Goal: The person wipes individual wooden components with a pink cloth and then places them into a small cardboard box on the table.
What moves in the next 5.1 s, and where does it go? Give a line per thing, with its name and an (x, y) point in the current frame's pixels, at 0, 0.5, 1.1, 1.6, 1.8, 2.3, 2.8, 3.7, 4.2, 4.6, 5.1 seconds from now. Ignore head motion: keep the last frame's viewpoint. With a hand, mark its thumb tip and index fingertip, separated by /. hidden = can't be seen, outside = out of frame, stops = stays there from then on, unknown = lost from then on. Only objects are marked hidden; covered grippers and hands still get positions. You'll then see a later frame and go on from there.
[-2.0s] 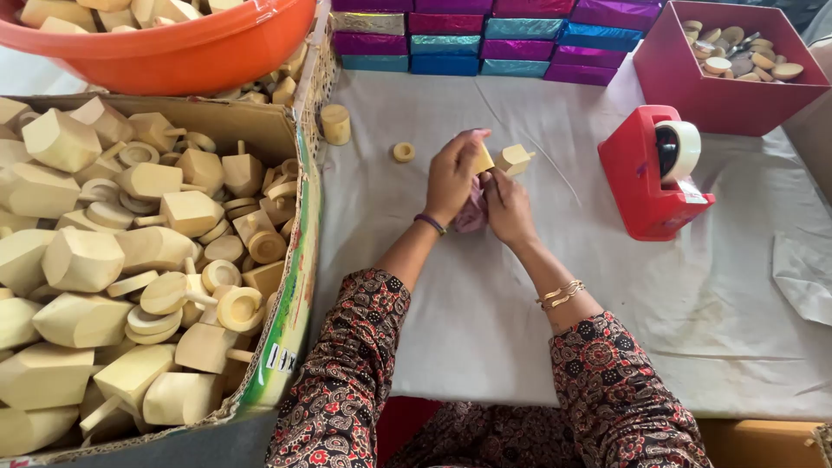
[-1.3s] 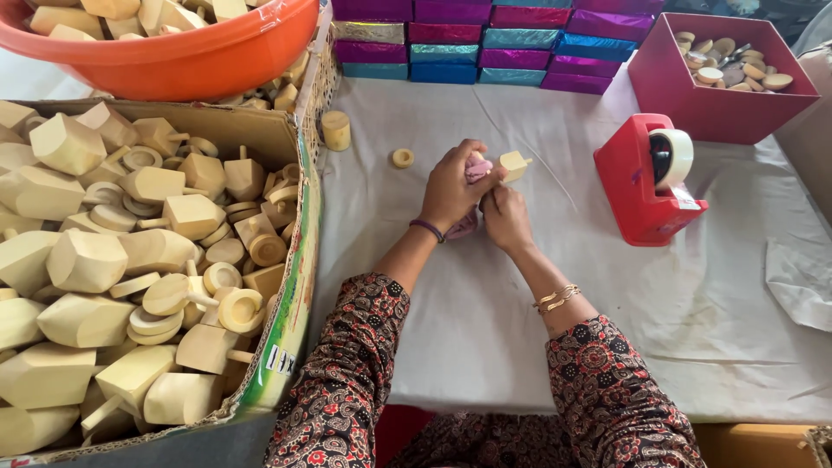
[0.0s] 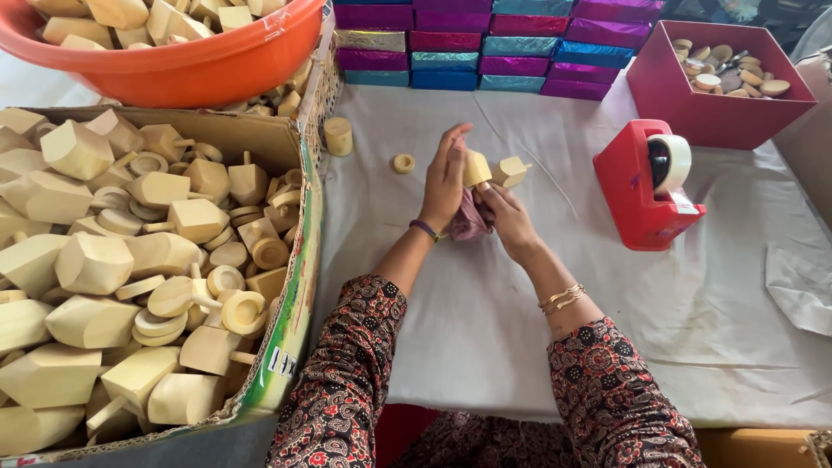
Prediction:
pink cloth: (467, 218) (464, 222) (458, 216) (458, 217) (463, 215) (463, 210) (462, 209) (486, 202) (501, 207) (466, 161) (509, 183)
wooden spinning top: (474, 168) (471, 169) (470, 169) (471, 176) (470, 175) (470, 174) (466, 181) (518, 164) (527, 160) (505, 181) (520, 177)
left hand: (458, 144)/(469, 128) (459, 147)/(468, 136) (462, 144)/(475, 140) (452, 146)/(459, 145) (446, 146)/(460, 139) (457, 142)/(473, 150) (450, 144)/(464, 159) (488, 168)/(470, 152) (508, 229)/(491, 190) (468, 151)/(465, 158) (512, 192)/(519, 171)
right hand: (483, 184)/(479, 204) (475, 187)/(473, 197) (475, 188)/(476, 196) (484, 195)/(479, 192) (481, 191)/(478, 190) (473, 192)/(471, 198) (473, 201)/(471, 200) (511, 172)/(522, 156) (517, 167)/(523, 157) (490, 186)/(507, 167) (531, 162)/(514, 175)

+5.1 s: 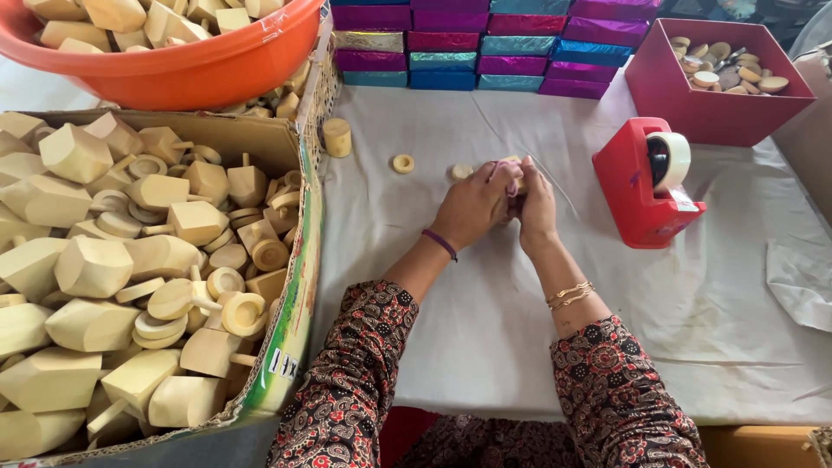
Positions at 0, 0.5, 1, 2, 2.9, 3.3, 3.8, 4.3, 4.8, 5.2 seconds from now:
pink cloth: (507, 182) (506, 168) (499, 182) (486, 199) (511, 183) (506, 179) (484, 174) (464, 196) (464, 179) (484, 179)
wooden spinning top: (517, 175) (528, 171) (518, 174) (509, 171) (523, 171) (522, 172) (505, 179) (489, 182) (489, 178) (497, 187)
left hand: (510, 191)/(517, 170) (510, 183)/(514, 172) (498, 183)/(499, 171) (486, 163)/(492, 173) (506, 175)/(508, 169) (502, 183)/(499, 172) (495, 163)/(479, 185) (475, 156)/(478, 182) (475, 151)/(478, 178) (495, 170)/(479, 182)
right hand: (529, 161)/(511, 174) (542, 160)/(533, 153) (529, 166)/(524, 156) (512, 168)/(517, 157) (535, 162)/(518, 160) (536, 158)/(521, 163) (516, 168)/(500, 169) (482, 188)/(484, 167) (479, 185)/(484, 163) (506, 170)/(490, 174)

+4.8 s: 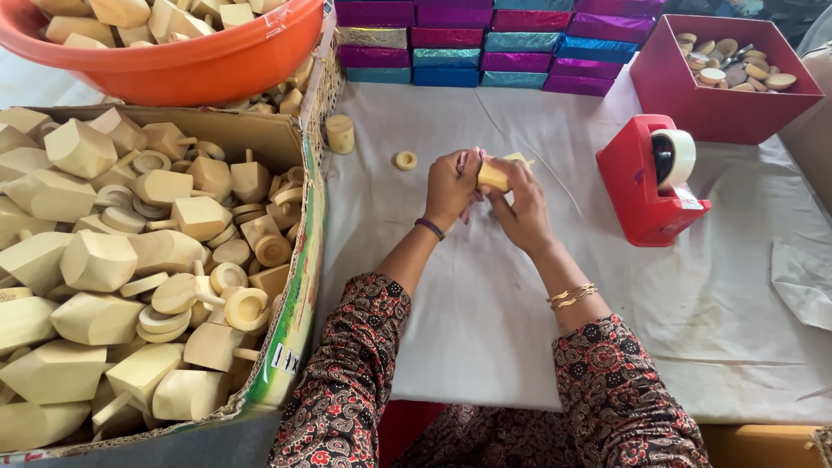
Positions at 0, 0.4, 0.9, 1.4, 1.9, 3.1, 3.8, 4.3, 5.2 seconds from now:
pink cloth: (468, 175) (489, 175) (494, 180) (480, 172) (457, 168) (466, 165) (466, 164) (442, 165) (481, 189)
wooden spinning top: (494, 174) (502, 183) (509, 184) (503, 181) (489, 178) (495, 179) (499, 174) (563, 165) (546, 189)
small round wooden cap: (464, 170) (464, 170) (464, 170) (464, 170) (464, 170) (464, 170) (464, 170) (464, 170) (498, 174)
left hand: (480, 148)/(482, 174) (500, 166)/(484, 179) (507, 171)/(490, 179) (494, 160)/(480, 180) (472, 150)/(476, 173) (476, 150)/(475, 175) (475, 147)/(478, 172) (453, 162)/(449, 155) (491, 157)/(501, 169)
right hand: (483, 181)/(489, 159) (511, 166)/(494, 170) (519, 165)/(500, 176) (509, 169)/(496, 170) (480, 189)/(490, 161) (479, 196)/(490, 160) (483, 190)/(490, 163) (549, 169)/(570, 155) (494, 181)/(497, 170)

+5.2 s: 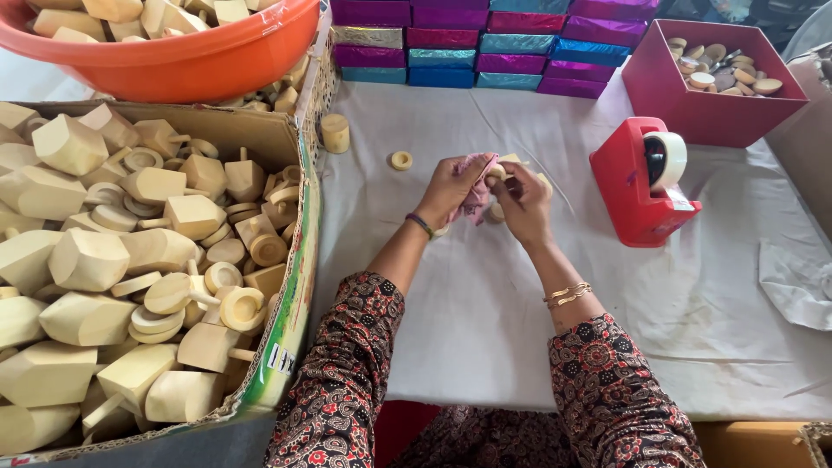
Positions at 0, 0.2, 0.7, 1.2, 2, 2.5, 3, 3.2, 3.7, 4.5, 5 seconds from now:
pink cloth: (478, 189) (490, 165) (498, 166) (481, 198) (497, 194) (513, 192) (490, 189) (499, 181) (476, 174) (473, 164) (472, 166)
left hand: (489, 156)/(498, 168) (500, 160)/(491, 141) (499, 173)/(497, 152) (491, 177)/(494, 176) (498, 190)/(499, 179) (513, 207)/(521, 174) (494, 171)/(498, 172) (501, 185)/(503, 175) (481, 161)/(479, 163) (458, 140)/(474, 173) (476, 157)/(482, 167)
right hand: (491, 180)/(494, 169) (505, 170)/(499, 168) (517, 164)/(508, 148) (499, 183)/(497, 161) (514, 173)/(499, 190) (534, 159)/(513, 171) (508, 170)/(499, 161) (519, 167)/(494, 182) (492, 189)/(492, 168) (471, 192)/(466, 191) (476, 187)/(470, 189)

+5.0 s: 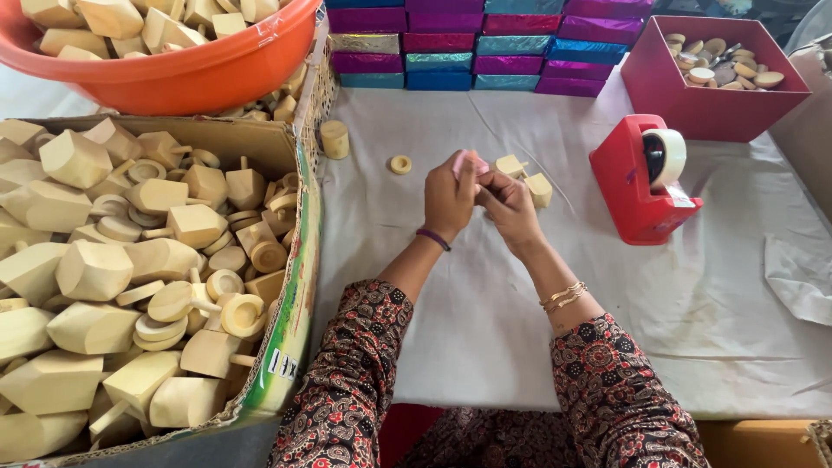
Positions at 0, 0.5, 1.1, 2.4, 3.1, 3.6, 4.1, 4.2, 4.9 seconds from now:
pink cloth: (471, 165) (449, 172) (493, 173) (489, 179) (493, 175) (490, 182) (473, 167) (477, 160) (484, 152)
small round wooden cap: (497, 213) (497, 213) (513, 167) (502, 186) (503, 183) (507, 182) (495, 182) (497, 170) (482, 173)
left hand: (474, 156)/(481, 166) (433, 140)/(451, 169) (499, 174)/(497, 158) (497, 177)/(493, 173) (498, 179)/(494, 168) (502, 180)/(496, 172) (473, 154)/(475, 159) (479, 152)/(482, 148) (474, 151)/(485, 156)
right hand: (475, 186)/(469, 188) (494, 193)/(503, 184) (516, 162)/(506, 154) (508, 169)/(491, 181) (515, 163)/(492, 179) (514, 167)/(496, 175) (484, 184)/(496, 179) (501, 164)/(500, 167) (488, 173)/(475, 179)

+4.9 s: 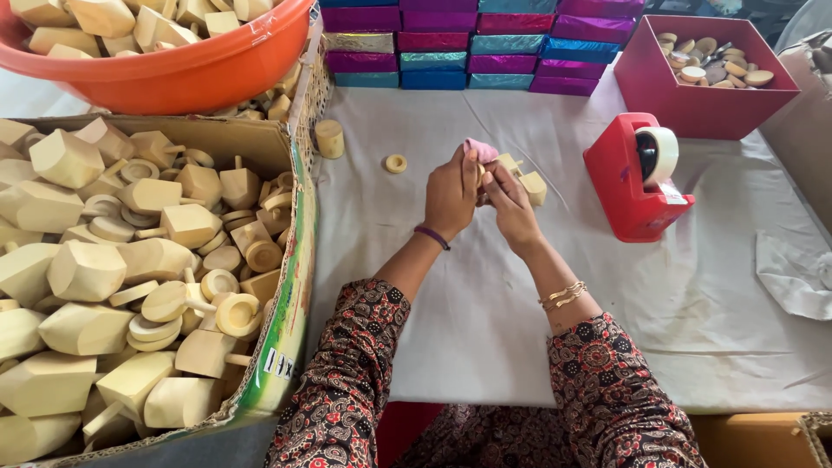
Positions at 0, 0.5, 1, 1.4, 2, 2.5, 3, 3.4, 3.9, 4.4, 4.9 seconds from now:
pink cloth: (481, 152) (481, 160) (480, 159) (469, 151) (439, 168) (418, 156) (474, 178) (479, 174) (477, 175) (473, 177) (472, 182)
small round wooden cap: (480, 173) hidden hidden hidden (449, 209) (488, 213) stops
small round wooden cap: hidden hidden hidden (429, 225) (429, 225) (460, 198) (489, 173) (493, 171) (497, 169) (495, 161) (492, 172)
left hand: (471, 151)/(483, 156) (475, 157)/(480, 162) (477, 163)/(490, 155) (463, 152)/(467, 160) (422, 142)/(439, 167) (401, 140)/(412, 156) (476, 167)/(488, 158) (486, 181)/(488, 160) (484, 175)/(477, 158) (482, 164)/(483, 158) (479, 178)/(483, 168)
right hand: (486, 173)/(473, 178) (479, 180)/(467, 166) (482, 181)/(468, 171) (476, 185)/(465, 177) (452, 200)/(456, 214) (426, 244)/(428, 221) (485, 172)/(491, 168) (506, 160)/(503, 162) (497, 164)/(489, 156) (497, 169)/(487, 153) (489, 171)/(485, 157)

